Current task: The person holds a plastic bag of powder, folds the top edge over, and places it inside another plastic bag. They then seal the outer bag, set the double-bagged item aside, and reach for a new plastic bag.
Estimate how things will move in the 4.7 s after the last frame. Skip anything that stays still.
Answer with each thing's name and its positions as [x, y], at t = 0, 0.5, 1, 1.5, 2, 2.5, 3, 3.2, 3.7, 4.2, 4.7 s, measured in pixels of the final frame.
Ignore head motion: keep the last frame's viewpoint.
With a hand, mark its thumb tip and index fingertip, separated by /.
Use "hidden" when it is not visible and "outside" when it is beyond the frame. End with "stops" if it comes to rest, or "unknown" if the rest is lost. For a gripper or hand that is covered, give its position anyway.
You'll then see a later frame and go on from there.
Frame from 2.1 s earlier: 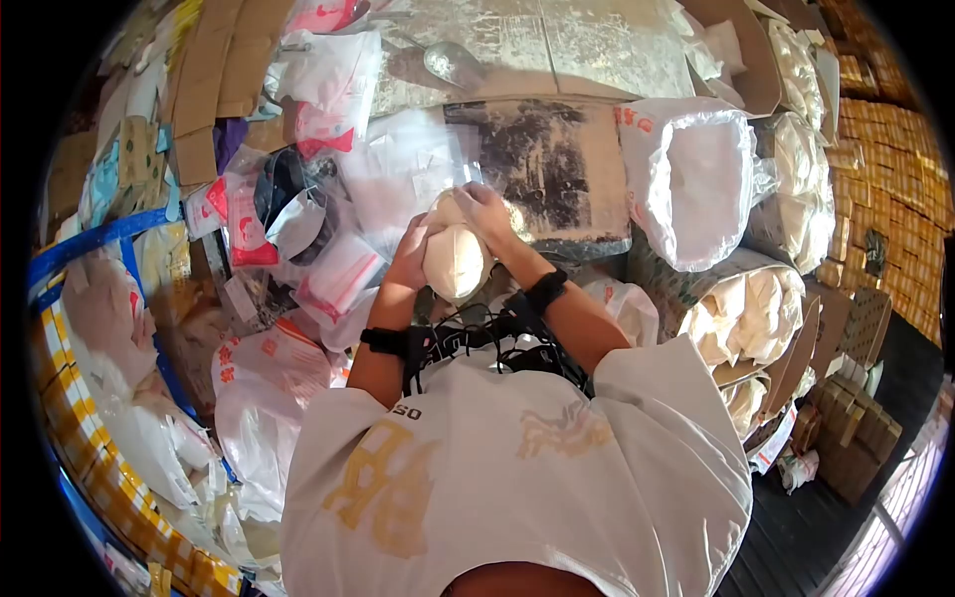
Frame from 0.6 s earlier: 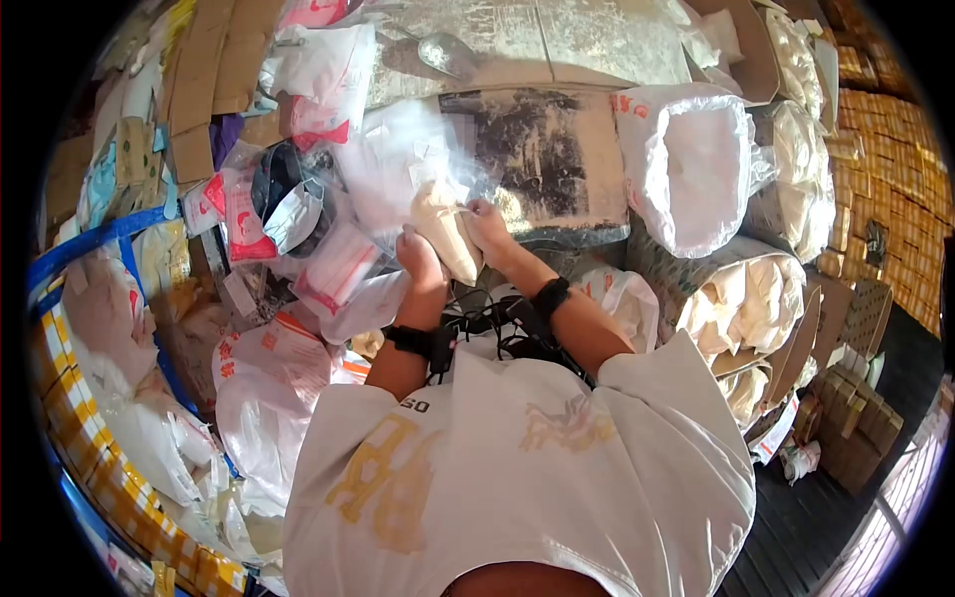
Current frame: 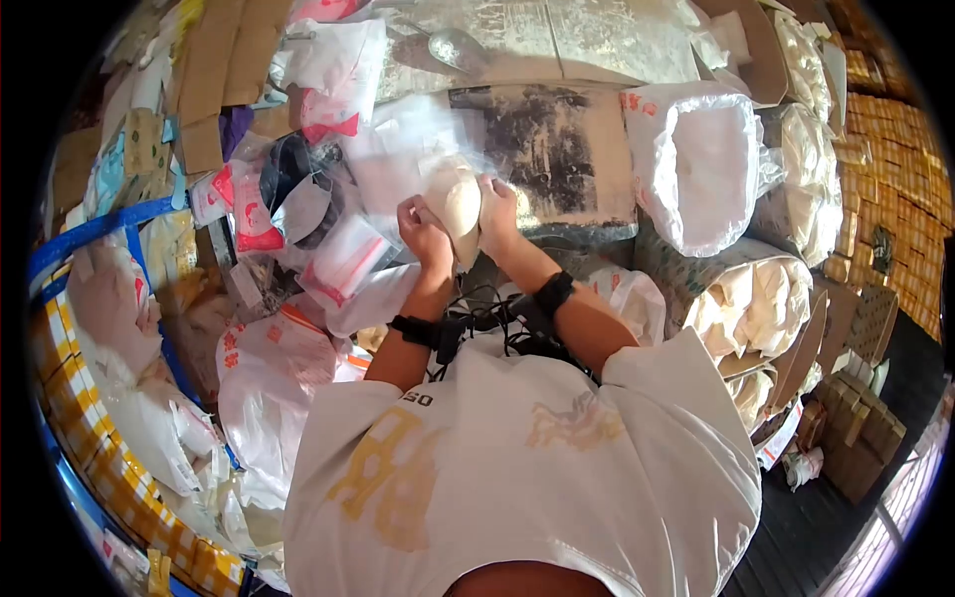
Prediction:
plastic bag of cream powder: [458, 209] [463, 190] [455, 201] [430, 198] stops
clear outer zip bag: [457, 206] [461, 190] [454, 193] [429, 193] [431, 195] [425, 192] [429, 197] stops
left hand: [418, 199]/[428, 199] [440, 188]/[439, 200] [430, 182]/[425, 202] [404, 203]/[393, 200] [423, 213]/[409, 203] [425, 212]/[410, 216] [410, 212]/[408, 218] [406, 213]/[404, 214] [446, 233]/[430, 212] [414, 218]/[412, 214] [404, 230]/[402, 225]
right hand: [479, 176]/[468, 179] [486, 152]/[462, 159] [464, 172]/[459, 169] [463, 178]/[463, 169] [447, 199]/[459, 183] [446, 192]/[446, 191] [459, 185]/[450, 178] [462, 214]/[440, 201] [460, 203]/[450, 194] [472, 193]/[468, 189] [457, 193]/[462, 188]

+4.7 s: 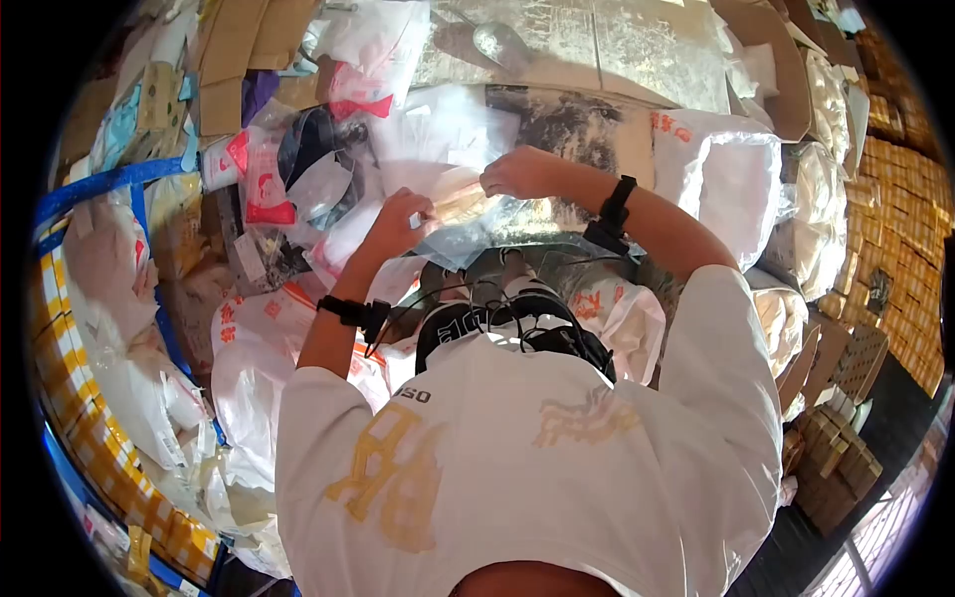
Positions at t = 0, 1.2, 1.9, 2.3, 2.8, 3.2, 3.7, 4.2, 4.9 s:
plastic bag of cream powder: [458, 196] [465, 191] [477, 190] [481, 188] [473, 195] stops
clear outer zip bag: [458, 196] [464, 188] [474, 184] [479, 184] [472, 189] stops
left hand: [430, 222]/[429, 218] [452, 202]/[444, 205] [468, 190]/[462, 185] [471, 173]/[469, 171] [468, 168]/[463, 178] [469, 170]/[464, 176] [464, 166]/[457, 174] [467, 166]/[459, 171] [470, 163]/[467, 162]
right hand: [490, 193]/[494, 188] [489, 183]/[493, 175] [482, 162]/[484, 156] [492, 157]/[484, 158] [484, 157]/[479, 166] [480, 159]/[476, 164] [477, 158]/[472, 164] [477, 159]/[473, 164] [485, 154]/[483, 163]

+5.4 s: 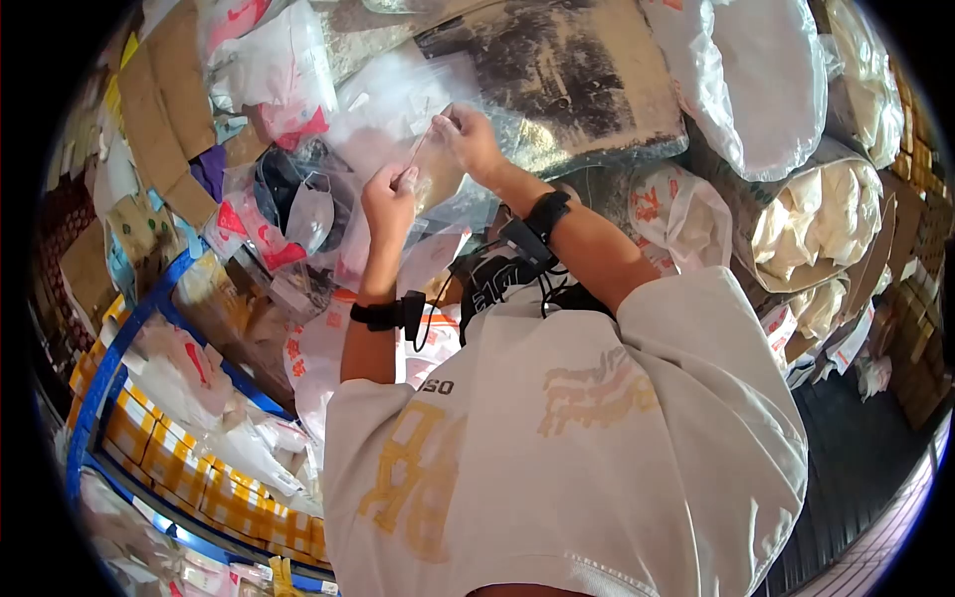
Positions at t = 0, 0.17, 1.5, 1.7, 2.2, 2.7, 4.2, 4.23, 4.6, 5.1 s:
left hand: [410, 171]/[409, 170] [402, 190]/[400, 190] [423, 155]/[416, 159] [419, 156]/[416, 162] [400, 180]/[400, 182] [389, 215]/[391, 223] [400, 219]/[397, 214] [403, 220]/[399, 214] [375, 217]/[379, 212] [398, 202]/[395, 203]
right hand: [435, 120]/[437, 128] [435, 122]/[436, 131] [431, 121]/[439, 128] [429, 121]/[436, 130] [421, 127]/[421, 140] [428, 124]/[427, 140] [430, 130]/[435, 145] stops

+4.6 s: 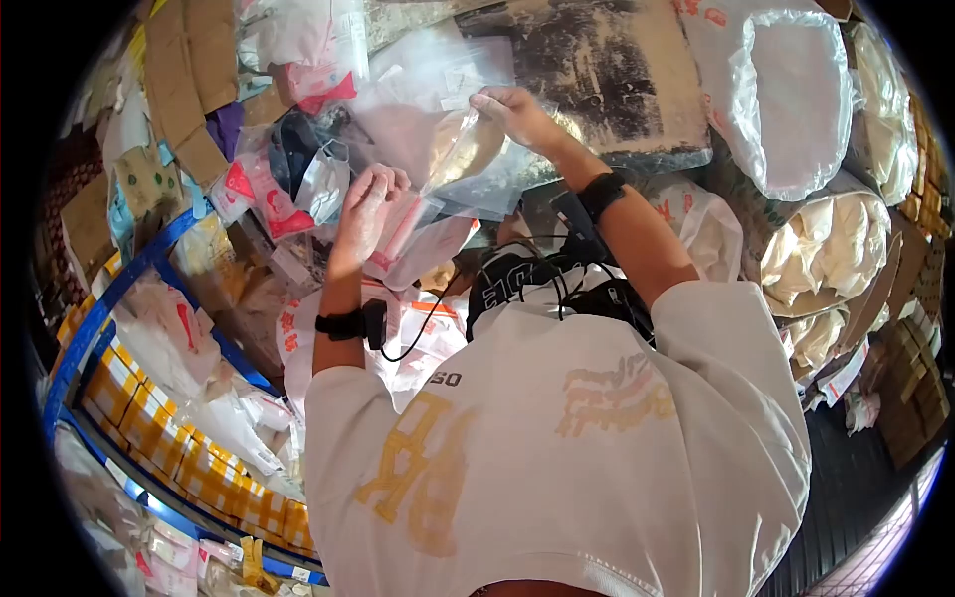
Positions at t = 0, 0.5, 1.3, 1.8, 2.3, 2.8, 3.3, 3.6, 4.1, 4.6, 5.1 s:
plastic bag of cream powder: [466, 146] [464, 146] [462, 147] [418, 173] [557, 222] [806, 260] hidden hidden hidden hidden hidden
clear outer zip bag: [460, 146] [458, 144] [457, 142] [410, 176] [556, 196] [812, 254] hidden hidden hidden hidden hidden
left hand: [398, 185]/[402, 181] [422, 174]/[419, 175] [429, 158]/[424, 161] [413, 209]/[402, 192] [541, 250]/[538, 187] [663, 223]/[657, 210] [652, 232]/[642, 228] [672, 246]/[663, 241] [536, 260]/[532, 247] [436, 294]/[435, 287] [583, 193]/[572, 170]
right hand: [470, 99]/[471, 116] [469, 96]/[470, 114] [464, 94]/[469, 114] [400, 151]/[416, 157] [590, 339]/[605, 201] [809, 287]/[797, 260] unknown

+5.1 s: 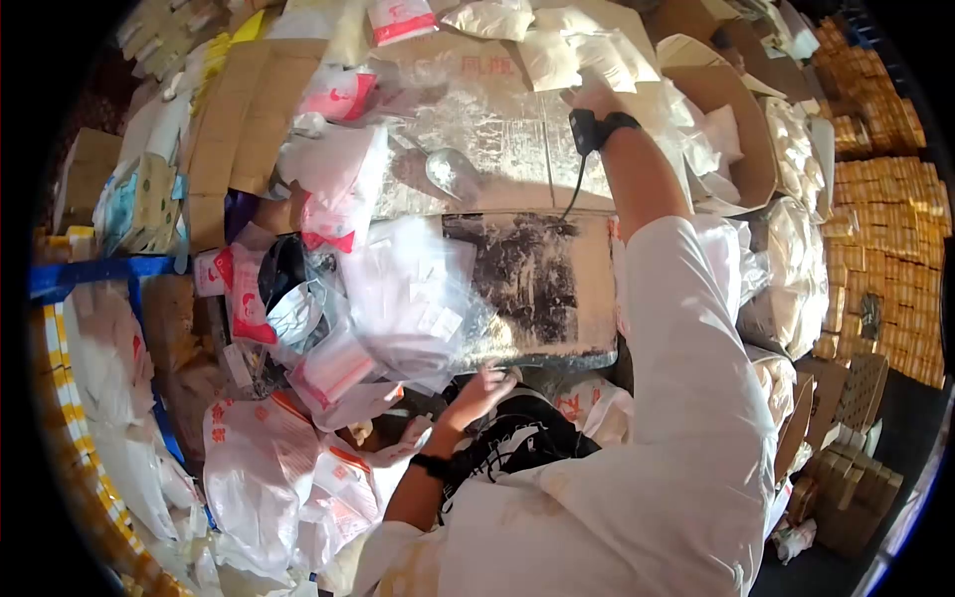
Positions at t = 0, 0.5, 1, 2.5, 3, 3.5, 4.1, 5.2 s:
plastic bag of cream powder: [548, 61] [546, 62] [533, 70] [412, 289] stops
clear empty zip bag: hidden hidden hidden hidden hidden [355, 368] [305, 339] [352, 349]
left hand: [505, 384]/[499, 364] [446, 339]/[452, 339] [395, 378]/[397, 382] [313, 399]/[318, 390] [305, 397]/[307, 388] [306, 390]/[309, 382] [343, 387]/[352, 379] [355, 351]/[362, 341]
right hand: [563, 90]/[577, 73] [534, 70]/[552, 61] [544, 67]/[537, 69] [374, 380]/[375, 369] [366, 376]/[360, 380] [386, 364]/[384, 358] [327, 317]/[326, 311] [360, 365]/[362, 356]

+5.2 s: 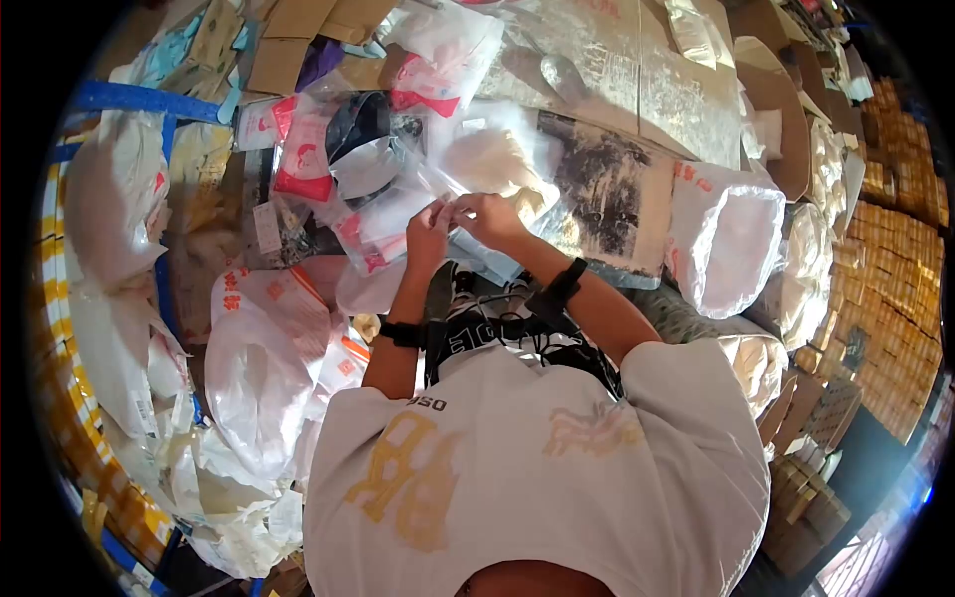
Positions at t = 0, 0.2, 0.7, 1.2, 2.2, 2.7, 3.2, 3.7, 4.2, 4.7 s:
clear empty zip bag: [446, 201] [445, 209] [445, 217] [445, 215] [482, 213] [491, 237] [512, 236] [545, 247] [525, 254] [451, 223]
left hand: [448, 205]/[453, 199] [447, 211]/[450, 201] [448, 215]/[451, 206] [442, 215]/[452, 211] [478, 220]/[476, 225] [486, 247]/[483, 252] [508, 238]/[506, 250] [542, 258]/[535, 265] [492, 253]/[480, 264] [418, 258]/[406, 251]
right hand: [457, 217]/[457, 210] [456, 222]/[455, 214] [452, 231]/[456, 223] [455, 228]/[460, 224] [486, 229]/[490, 231] [493, 245]/[504, 246] [526, 246]/[526, 250] [553, 246]/[550, 246] [562, 246]/[563, 248] [512, 217]/[518, 203]

